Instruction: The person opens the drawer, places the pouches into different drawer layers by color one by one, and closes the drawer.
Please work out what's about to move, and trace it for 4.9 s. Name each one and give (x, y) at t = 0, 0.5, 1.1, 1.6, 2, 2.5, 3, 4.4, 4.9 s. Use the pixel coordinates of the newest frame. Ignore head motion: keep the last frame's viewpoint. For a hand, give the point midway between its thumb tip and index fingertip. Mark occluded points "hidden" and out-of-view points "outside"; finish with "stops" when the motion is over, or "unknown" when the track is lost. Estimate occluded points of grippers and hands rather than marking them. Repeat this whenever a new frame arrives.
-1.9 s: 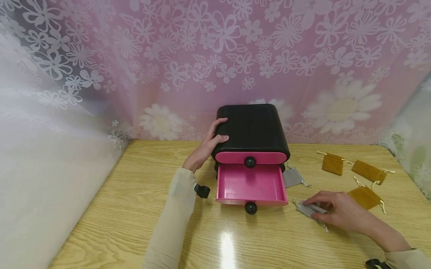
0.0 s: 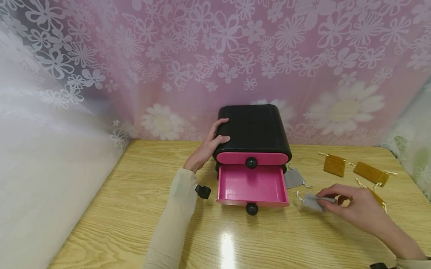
gray drawstring pouch: (314, 203) (315, 194) (298, 185) (282, 185) (272, 183) (262, 182) (259, 184) (262, 187) (262, 187)
right hand: (323, 201) (326, 193) (310, 186) (292, 186) (281, 184) (271, 184) (268, 185) (281, 183) (295, 182)

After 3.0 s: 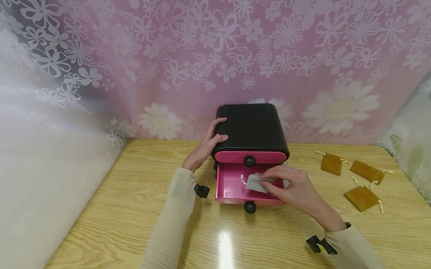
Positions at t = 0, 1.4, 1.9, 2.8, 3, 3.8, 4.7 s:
right hand: (266, 183) (279, 181) (293, 180) (304, 169) (303, 166) (296, 171) (294, 178)

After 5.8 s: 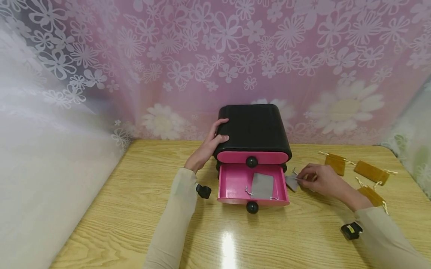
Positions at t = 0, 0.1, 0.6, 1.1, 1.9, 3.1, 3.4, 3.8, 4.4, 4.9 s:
gray drawstring pouch: (292, 182) (293, 181) (295, 180) (298, 181) (293, 182) (273, 186) (269, 186) (261, 184) (255, 183) (253, 183)
right hand: (303, 181) (303, 180) (306, 179) (309, 179) (303, 180) (285, 185) (283, 186) (274, 184) (266, 183) (265, 183)

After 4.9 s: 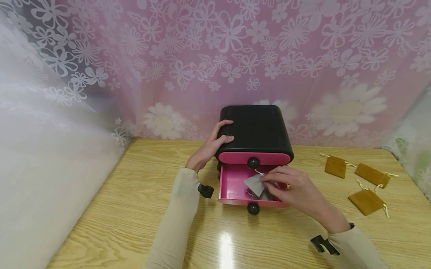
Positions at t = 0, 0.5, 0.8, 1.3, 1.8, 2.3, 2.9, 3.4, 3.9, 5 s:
right hand: (267, 184) (269, 182) (269, 183) (272, 183) (272, 190) (270, 203) (267, 214) (260, 218) (257, 214) (259, 213)

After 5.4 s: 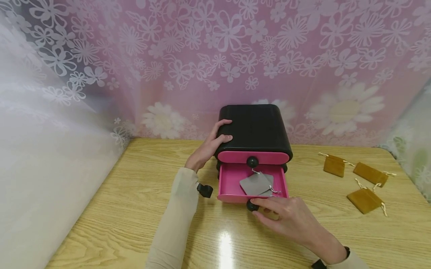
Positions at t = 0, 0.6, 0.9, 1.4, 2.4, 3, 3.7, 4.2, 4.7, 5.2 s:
pink middle drawer with black knob: (253, 185) (253, 184) (253, 181) (253, 180) (252, 177) (252, 175) (251, 172) stops
right hand: (256, 210) (257, 206) (258, 200) (258, 196) (257, 186) (257, 181) (257, 176) (257, 175) (258, 176) (262, 181)

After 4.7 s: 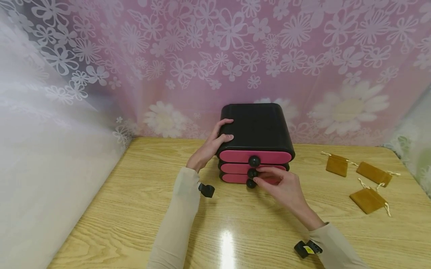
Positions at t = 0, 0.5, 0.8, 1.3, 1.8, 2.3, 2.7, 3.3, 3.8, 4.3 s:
right hand: (260, 176) (264, 181) (262, 187) (260, 187) (258, 187) (258, 192) (257, 196) (256, 195) (256, 198) (255, 202)

